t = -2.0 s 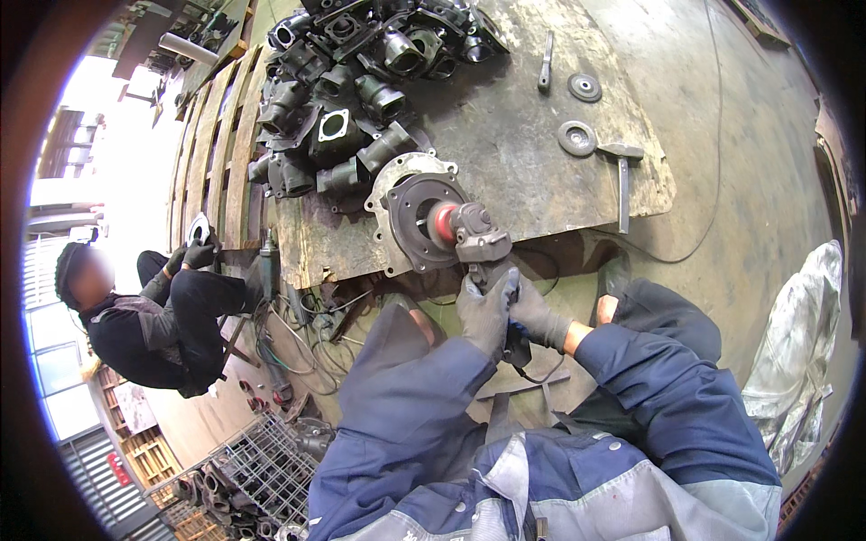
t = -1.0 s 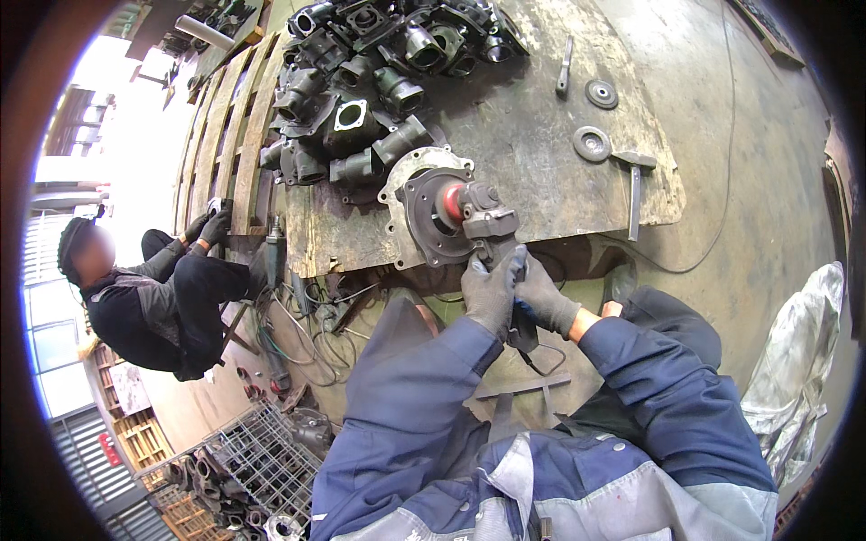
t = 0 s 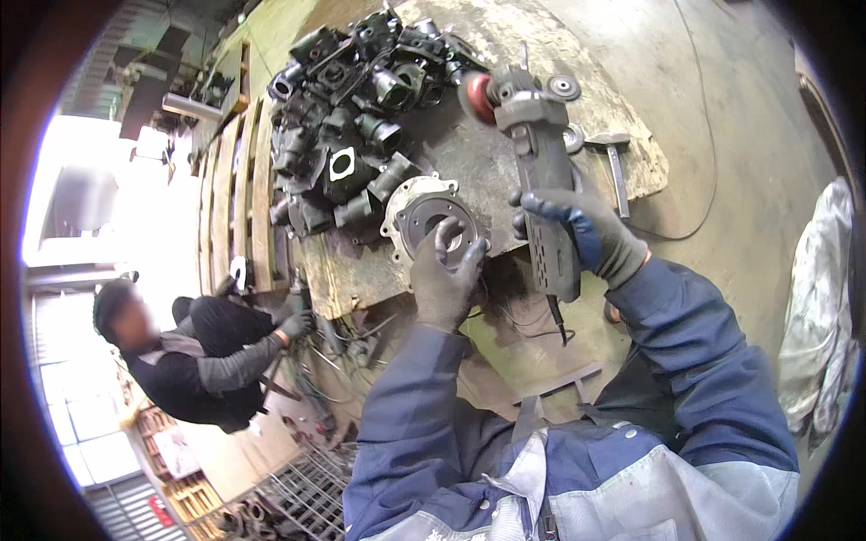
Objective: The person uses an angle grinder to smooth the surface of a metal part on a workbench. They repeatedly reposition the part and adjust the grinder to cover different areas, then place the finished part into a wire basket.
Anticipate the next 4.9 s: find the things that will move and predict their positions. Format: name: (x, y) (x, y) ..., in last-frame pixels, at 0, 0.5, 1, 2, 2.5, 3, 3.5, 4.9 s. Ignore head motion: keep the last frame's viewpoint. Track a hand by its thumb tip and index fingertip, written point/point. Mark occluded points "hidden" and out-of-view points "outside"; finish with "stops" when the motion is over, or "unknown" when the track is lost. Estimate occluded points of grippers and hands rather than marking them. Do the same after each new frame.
grey angle grinder with red wire brush: (540, 169) (578, 130) (586, 135) (595, 136) (572, 155) (521, 232) (496, 240) (476, 237)
cast metal housing with round flange: (438, 233) (419, 221) (416, 257) (415, 249) (415, 246) (400, 246) stops
left hand: (486, 245)/(462, 227) (444, 244)/(424, 236) (390, 239)/(398, 244) (375, 234)/(387, 233) (344, 237)/(369, 234) (532, 241)/(531, 228) (480, 220)/(504, 221) (452, 220)/(479, 215)
right hand: (537, 201)/(517, 193) (587, 157)/(552, 147) (586, 149)/(553, 151) (592, 150)/(563, 150) (572, 179)/(551, 178) (529, 263)/(517, 212) (499, 254)/(482, 215) (479, 262)/(470, 214)

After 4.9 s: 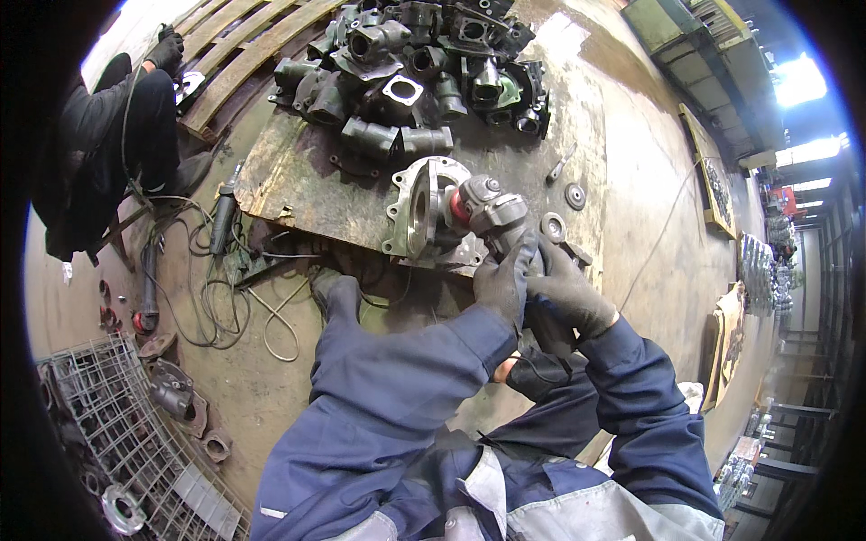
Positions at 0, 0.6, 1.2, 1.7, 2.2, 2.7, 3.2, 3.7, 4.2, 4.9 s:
grey angle grinder with red wire brush: (520, 257) (529, 284) (525, 289) (538, 295) (574, 251) (597, 254) (601, 257) (604, 262) (598, 271) (502, 307)
cast metal housing with round flange: (438, 214) (438, 214) (438, 214) (438, 214) (438, 214) (432, 207) (419, 218) (446, 221) (465, 224) (452, 223)
left hand: (528, 233)/(528, 242) (542, 270)/(537, 268) (535, 275)/(530, 275) (556, 290)/(549, 291) (494, 208)/(464, 197) (418, 211)/(415, 195) (402, 216)/(394, 202) (443, 224)/(424, 186) (456, 220)/(444, 172) (519, 303)/(505, 305)
right hand: (513, 277)/(518, 236) (531, 308)/(529, 261) (522, 318)/(524, 264) (542, 317)/(538, 288) (564, 263)/(566, 244) (595, 262)/(587, 244) (599, 269)/(591, 249) (602, 271)/(595, 251) (593, 282)/(589, 261) (499, 329)/(501, 291)

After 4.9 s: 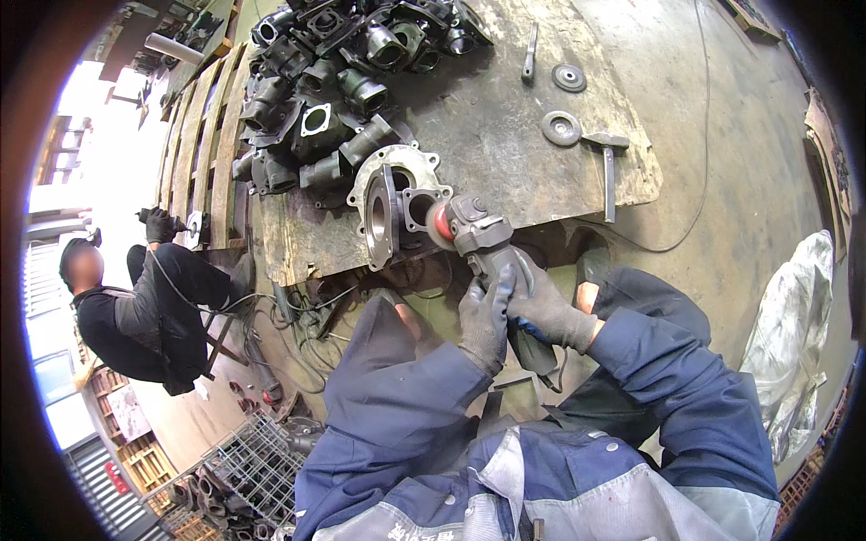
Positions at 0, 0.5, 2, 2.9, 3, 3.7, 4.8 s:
grey angle grinder with red wire brush: (498, 273) (479, 248) (489, 271) (490, 251) (494, 262) (499, 261) (560, 223)
left hand: (505, 265)/(508, 266) (485, 242)/(486, 242) (497, 271)/(495, 264) (503, 244)/(501, 242) (507, 256)/(505, 254) (510, 248)/(508, 246) (542, 245)/(527, 241)
right hand: (499, 301)/(498, 251) (482, 278)/(477, 227) (491, 309)/(487, 249) (494, 280)/(488, 235) (498, 293)/(494, 245) (503, 288)/(497, 249) (588, 249)/(582, 244)

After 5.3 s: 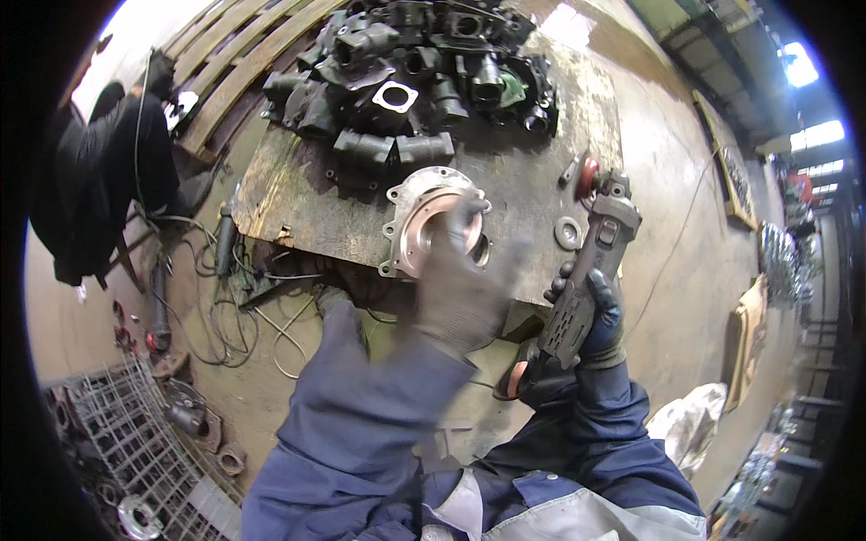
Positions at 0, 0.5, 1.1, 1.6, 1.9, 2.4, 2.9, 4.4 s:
grey angle grinder with red wire brush: (595, 260) (631, 278) (634, 282) (628, 283) (630, 284) (582, 286) (514, 285) (500, 250)
cast metal housing with round flange: (444, 230) (460, 237) (446, 240) (456, 239) (474, 244) (502, 236) stops
left hand: (526, 246)/(484, 204) (448, 255)/(436, 203) (430, 175)/(419, 196) (419, 184)/(422, 191) (440, 211)/(433, 195) (422, 279)/(403, 253) (522, 285)/(518, 295) (492, 231)/(500, 233)
right hand: (599, 271)/(576, 261) (631, 292)/(613, 271) (629, 295)/(609, 283) (621, 298)/(611, 279) (621, 300)/(609, 285) (574, 307)/(570, 266) (504, 310)/(512, 264) (494, 255)/(485, 237)

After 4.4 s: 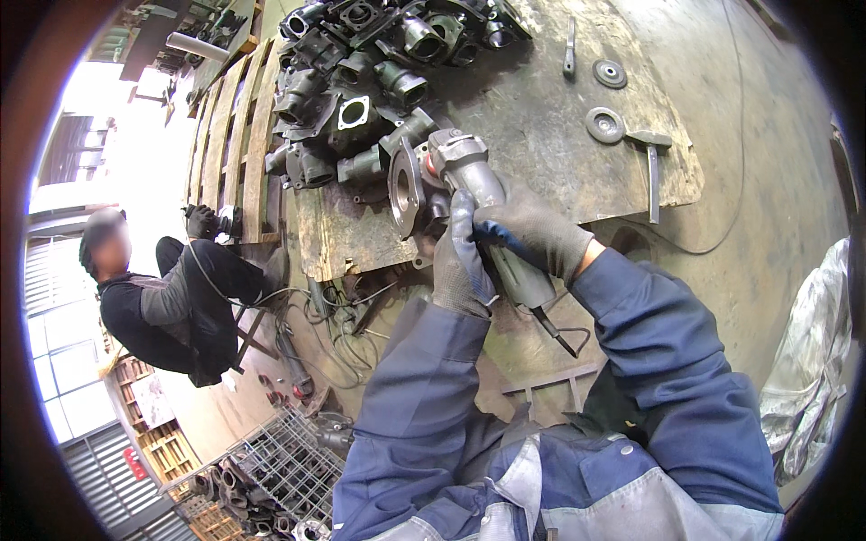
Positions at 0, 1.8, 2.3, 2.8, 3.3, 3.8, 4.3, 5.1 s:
grey angle grinder with red wire brush: (484, 203) (626, 164) (633, 168) (606, 192) (532, 232) (510, 237) (509, 232) (498, 227)
cast metal housing with round flange: (422, 192) (453, 209) (435, 198) (441, 210) (429, 206) stops
left hand: (458, 193)/(482, 184) (409, 173)/(433, 178) (417, 178)/(415, 198) (400, 184)/(404, 210) (521, 225)/(539, 228) (503, 223)/(527, 225) (498, 217)/(525, 216) (483, 212)/(508, 207)
right hand: (473, 215)/(468, 197) (611, 171)/(605, 159) (624, 177)/(618, 155) (593, 205)/(593, 169) (532, 262)/(525, 211) (507, 267)/(503, 220) (507, 257)/(502, 207) (497, 253)/(498, 203)

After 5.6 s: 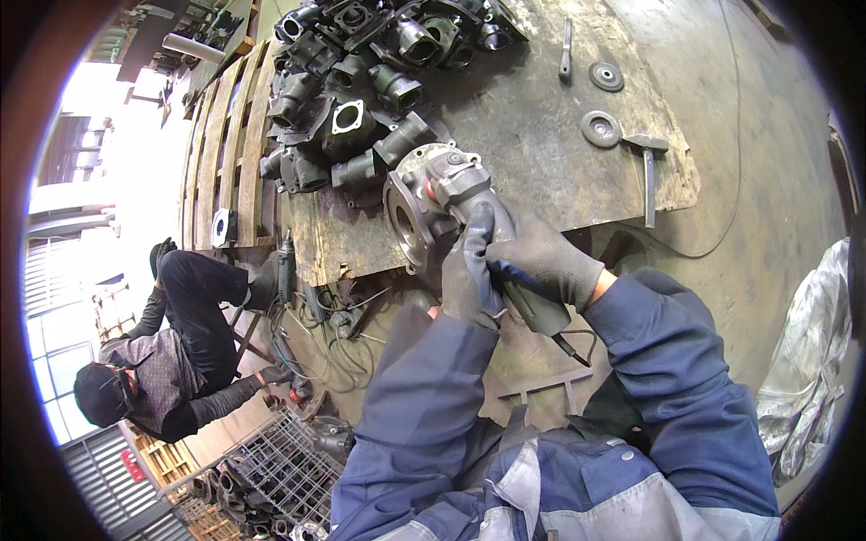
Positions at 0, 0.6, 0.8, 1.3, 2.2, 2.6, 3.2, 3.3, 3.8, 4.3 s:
grey angle grinder with red wire brush: (492, 226) (501, 217) (495, 213) (485, 218) (488, 223) (484, 219) (491, 218) (490, 219) (535, 211) (554, 214)
left hand: (476, 209)/(499, 206) (488, 202)/(505, 200) (479, 196)/(499, 196) (467, 202)/(494, 199) (472, 205)/(496, 202) (470, 205)/(493, 205) (475, 204)/(499, 203) (479, 206)/(498, 204) (507, 194)/(533, 192) (525, 197)/(557, 207)
right hand: (488, 246)/(485, 210) (493, 238)/(488, 203) (492, 235)/(487, 202) (480, 242)/(481, 204) (480, 245)/(477, 208) (482, 243)/(480, 208) (488, 241)/(480, 205) (489, 244)/(480, 210) (527, 241)/(523, 202) (549, 248)/(542, 207)

